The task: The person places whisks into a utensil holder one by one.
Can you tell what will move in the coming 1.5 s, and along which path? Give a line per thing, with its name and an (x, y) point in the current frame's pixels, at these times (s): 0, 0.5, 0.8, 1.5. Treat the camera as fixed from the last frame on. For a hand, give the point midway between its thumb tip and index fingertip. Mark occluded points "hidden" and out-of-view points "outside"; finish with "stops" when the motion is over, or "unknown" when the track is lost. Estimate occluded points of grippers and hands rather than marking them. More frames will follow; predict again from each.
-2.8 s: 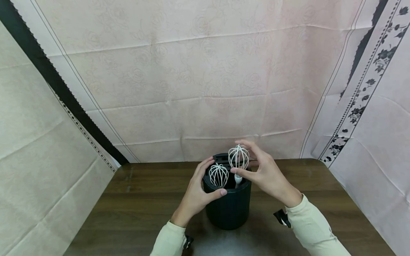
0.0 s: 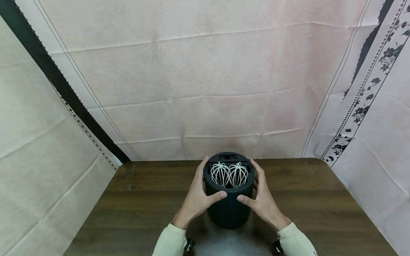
left hand: (216, 174) (217, 185) (218, 182) unknown
right hand: (243, 176) (242, 185) (242, 182) unknown

